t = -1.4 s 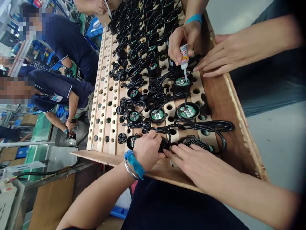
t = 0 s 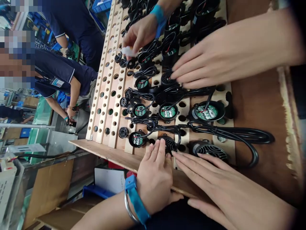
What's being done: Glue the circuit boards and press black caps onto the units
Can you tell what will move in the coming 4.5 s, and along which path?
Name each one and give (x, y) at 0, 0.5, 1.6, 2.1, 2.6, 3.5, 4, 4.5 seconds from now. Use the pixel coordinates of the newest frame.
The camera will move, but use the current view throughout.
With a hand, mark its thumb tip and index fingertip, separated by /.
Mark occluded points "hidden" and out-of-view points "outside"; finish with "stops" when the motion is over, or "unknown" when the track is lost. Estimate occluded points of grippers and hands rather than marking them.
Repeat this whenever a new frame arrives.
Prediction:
left hand: (192, 195)/(170, 154) (177, 170)/(172, 153) (209, 209)/(178, 163) (190, 207)/(176, 170) (170, 195)/(174, 174) (169, 187)/(174, 154) (176, 197)/(175, 160) (177, 175)/(176, 161)
right hand: (187, 192)/(173, 161) (176, 183)/(159, 161) (141, 138)/(169, 151) (139, 141)/(159, 151) (141, 127)/(156, 139) (164, 176)/(170, 160) (185, 156)/(176, 147) unknown

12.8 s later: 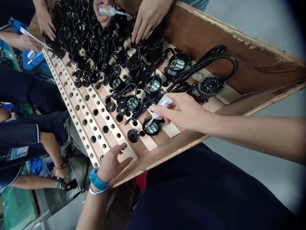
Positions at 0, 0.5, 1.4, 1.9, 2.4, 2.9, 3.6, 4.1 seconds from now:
white glue bottle with long nozzle: (162, 105) (160, 107) (123, 124) (110, 141) stops
small black grille cap: (133, 135) (133, 135) (133, 135) (133, 135) (133, 140) (140, 141) (141, 145) (154, 131)
left hand: (131, 157)/(127, 146) (131, 158)/(127, 146) (122, 125)/(129, 122) (115, 139)/(113, 139) (117, 146)/(112, 142) (153, 147)/(142, 130) (148, 148)/(141, 137) (161, 136)/(148, 123)
right hand: (149, 108)/(161, 112) (148, 110)/(160, 113) (124, 128)/(120, 113) (141, 140)/(134, 132) (137, 140)/(134, 134) (146, 145)/(129, 134) (164, 122)/(166, 122) (163, 123)/(168, 124)

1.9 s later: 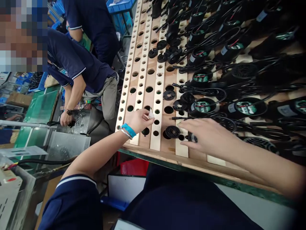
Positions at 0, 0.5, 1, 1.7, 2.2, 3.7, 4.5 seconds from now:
small black grille cap: (172, 132) (169, 131) (206, 138) (187, 141) (210, 141) (211, 138) (207, 141)
left hand: (155, 119)/(152, 117) (149, 125)/(147, 118) (218, 153)/(212, 132) (194, 149)/(190, 135) (216, 150)/(208, 131) (212, 152)/(200, 131) (218, 157)/(203, 132)
right hand: (181, 137)/(177, 127) (173, 135)/(173, 128) (207, 145)/(202, 125) (232, 142)/(225, 143) (230, 142)/(228, 147) (229, 137)/(227, 147) (227, 154)/(217, 153)

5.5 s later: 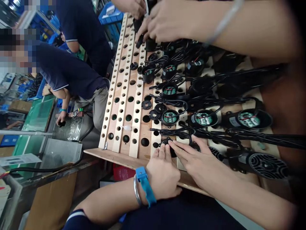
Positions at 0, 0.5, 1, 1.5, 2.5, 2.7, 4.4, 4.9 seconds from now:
small black grille cap: (168, 146) hidden hidden hidden hidden hidden (174, 148) (171, 149)
left hand: (181, 181)/(172, 152) (187, 186)/(171, 147) (198, 191)/(173, 146) (202, 191)/(172, 144) (191, 183)/(180, 163) (193, 177)/(184, 162) (168, 152)/(172, 137) (146, 154)/(148, 141)
right hand: (185, 161)/(177, 158) (178, 159)/(176, 159) (174, 163)/(167, 151) (173, 161)/(165, 150) (127, 131)/(128, 126) (127, 130)/(130, 127) unknown

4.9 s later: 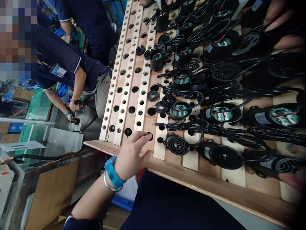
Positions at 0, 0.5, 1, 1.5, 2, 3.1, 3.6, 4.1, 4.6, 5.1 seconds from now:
white glue bottle with long nozzle: hidden (197, 148) (180, 146) (180, 144) (180, 143) (199, 133) (119, 123) (102, 132) stops
left hand: (149, 149)/(152, 136) (117, 138)/(113, 125) (118, 138)/(107, 124) (118, 139)/(107, 124) (119, 139)/(108, 126) (104, 133)/(99, 125) (130, 124)/(129, 111) (109, 130)/(108, 124) (107, 130)/(105, 126) (106, 130)/(104, 125)

